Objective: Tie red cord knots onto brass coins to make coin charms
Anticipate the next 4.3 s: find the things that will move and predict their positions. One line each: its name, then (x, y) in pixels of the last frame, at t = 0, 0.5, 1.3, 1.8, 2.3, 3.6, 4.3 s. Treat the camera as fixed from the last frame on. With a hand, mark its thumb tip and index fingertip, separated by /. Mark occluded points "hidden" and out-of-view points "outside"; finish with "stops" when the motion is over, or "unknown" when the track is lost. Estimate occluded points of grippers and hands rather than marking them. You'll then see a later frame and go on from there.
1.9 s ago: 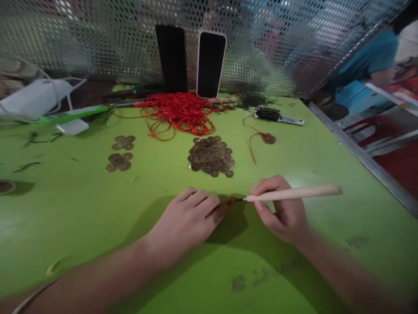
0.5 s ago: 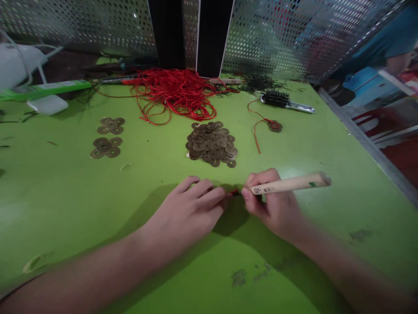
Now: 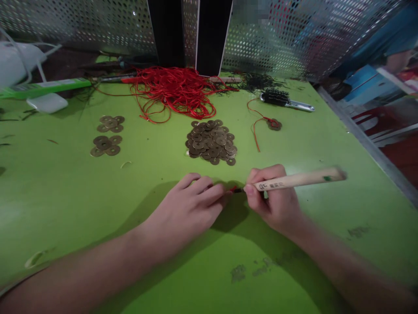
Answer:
wooden-handled carving knife with printed characters: (293, 181) (286, 176) (279, 170) (280, 170) (288, 170) (286, 182) (291, 186)
left hand: (217, 203)/(227, 198) (215, 203)/(225, 199) (215, 201)/(227, 197) (215, 202)/(227, 197) (214, 205)/(228, 196) (222, 208)/(224, 206) (224, 209)/(224, 209)

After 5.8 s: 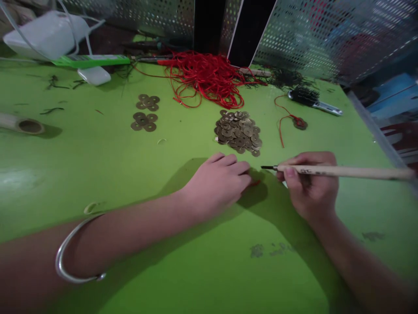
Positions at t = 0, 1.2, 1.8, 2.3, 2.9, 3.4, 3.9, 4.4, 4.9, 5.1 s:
wooden-handled carving knife with printed characters: (336, 172) (339, 168) (327, 176) (323, 163) (320, 162) (316, 162) (313, 163) (327, 163) (320, 166) (340, 160)
left hand: (244, 187)/(247, 185) (238, 179)/(243, 180) (238, 179)/(241, 181) (236, 179)/(245, 182) (238, 178)/(246, 181) stops
right hand: (280, 171)/(287, 164) (273, 176)/(268, 178) (266, 179)/(265, 180) (263, 169)/(265, 175) (265, 169)/(264, 176) (263, 169)/(263, 177) (263, 171)/(264, 180) (267, 168)/(268, 174) (263, 170)/(266, 177) (277, 166)/(277, 174)

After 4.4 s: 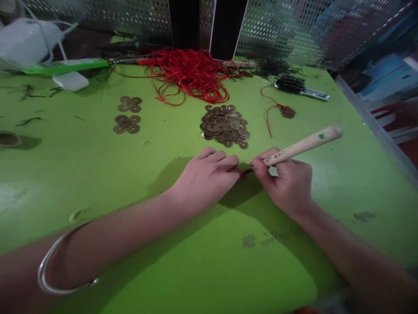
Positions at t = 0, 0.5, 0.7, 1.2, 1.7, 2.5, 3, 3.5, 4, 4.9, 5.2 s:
wooden-handled carving knife with printed characters: (297, 148) (293, 152) (311, 146) (278, 179) (286, 180) stops
brass coin charm with red cord: (241, 175) (241, 176) (241, 175) (223, 179) (224, 177) (290, 184) (242, 184) (335, 199) (345, 195) (384, 192) (379, 180)
left hand: (228, 178)/(236, 175) (228, 177)/(237, 176) (229, 176)/(238, 175) (227, 164)/(239, 161) (215, 176)/(211, 173) (260, 186)/(251, 180) (246, 176)/(241, 177) (324, 137)/(301, 140) (335, 72)/(301, 79) unknown
right hand: (253, 160)/(256, 166) (249, 162)/(254, 169) (263, 156)/(265, 165) (264, 167)/(254, 163) (268, 156)/(262, 159) (283, 175)/(277, 193) (326, 139)/(294, 163) (278, 175)/(267, 186) (278, 171)/(275, 187) (277, 168)/(276, 181) (280, 161)/(277, 175)

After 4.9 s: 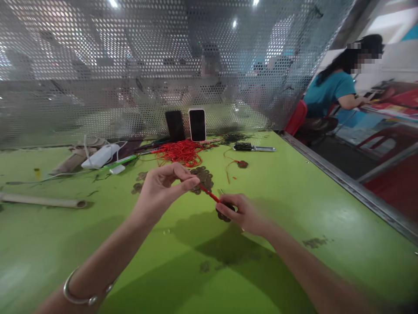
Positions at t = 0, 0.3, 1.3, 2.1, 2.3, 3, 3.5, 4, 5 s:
brass coin charm with red cord: (223, 210) (225, 206) (239, 180) (250, 165) stops
left hand: (198, 180)/(191, 182) (195, 173)/(194, 171) (198, 172)/(192, 179) unknown
right hand: (215, 206)/(222, 216) (217, 202)/(223, 212) (242, 177)/(238, 182) (251, 173)/(253, 166) (249, 178)/(247, 170) (247, 182)/(243, 178) (246, 182)/(241, 181) (245, 182)/(240, 182) (244, 183)/(239, 184)

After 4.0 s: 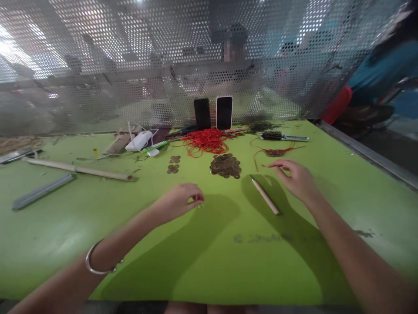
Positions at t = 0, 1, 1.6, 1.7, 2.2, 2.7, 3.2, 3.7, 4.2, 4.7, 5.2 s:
left hand: (200, 201)/(202, 201) (180, 175)/(183, 174) (179, 176)/(183, 177) (176, 172)/(180, 172) unknown
right hand: (275, 167)/(269, 168) (274, 168)/(268, 169) (273, 169)/(267, 170) (273, 168)/(267, 170) (272, 169)/(265, 170) (272, 169)/(266, 170) (272, 169)/(266, 170) (272, 169)/(265, 170) (272, 169)/(265, 170) (270, 170)/(263, 172) (267, 172)/(260, 174)

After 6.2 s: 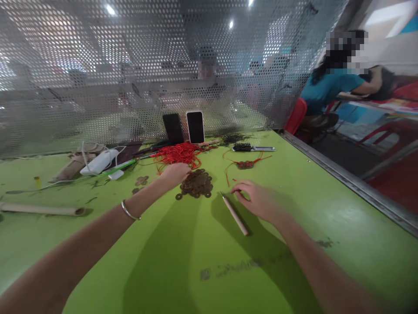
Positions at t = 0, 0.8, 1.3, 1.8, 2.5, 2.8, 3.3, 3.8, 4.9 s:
wooden-handled carving knife with printed characters: (235, 215) (236, 216) (234, 214) (233, 210) (240, 187) (240, 186) (239, 189) (225, 168) (205, 159)
short wooden-handled tool: hidden (211, 141) (211, 141) (216, 142) (222, 137) (207, 141) (208, 147) (200, 150) (200, 150)
left hand: (191, 175)/(189, 174) (156, 157)/(152, 154) (209, 147)/(206, 144) (210, 143)/(206, 140) (216, 143)/(212, 140) (205, 146)/(200, 144) (207, 160)/(205, 157) (189, 209)/(196, 200) (187, 205)/(193, 193)
right hand: (238, 192)/(231, 194) (229, 207)/(233, 208) (231, 209)/(226, 208) (230, 210)/(226, 208) (242, 187)/(235, 183) (241, 189)/(234, 185) (239, 190)/(234, 187) (222, 171)/(221, 167) (221, 192)/(215, 186)

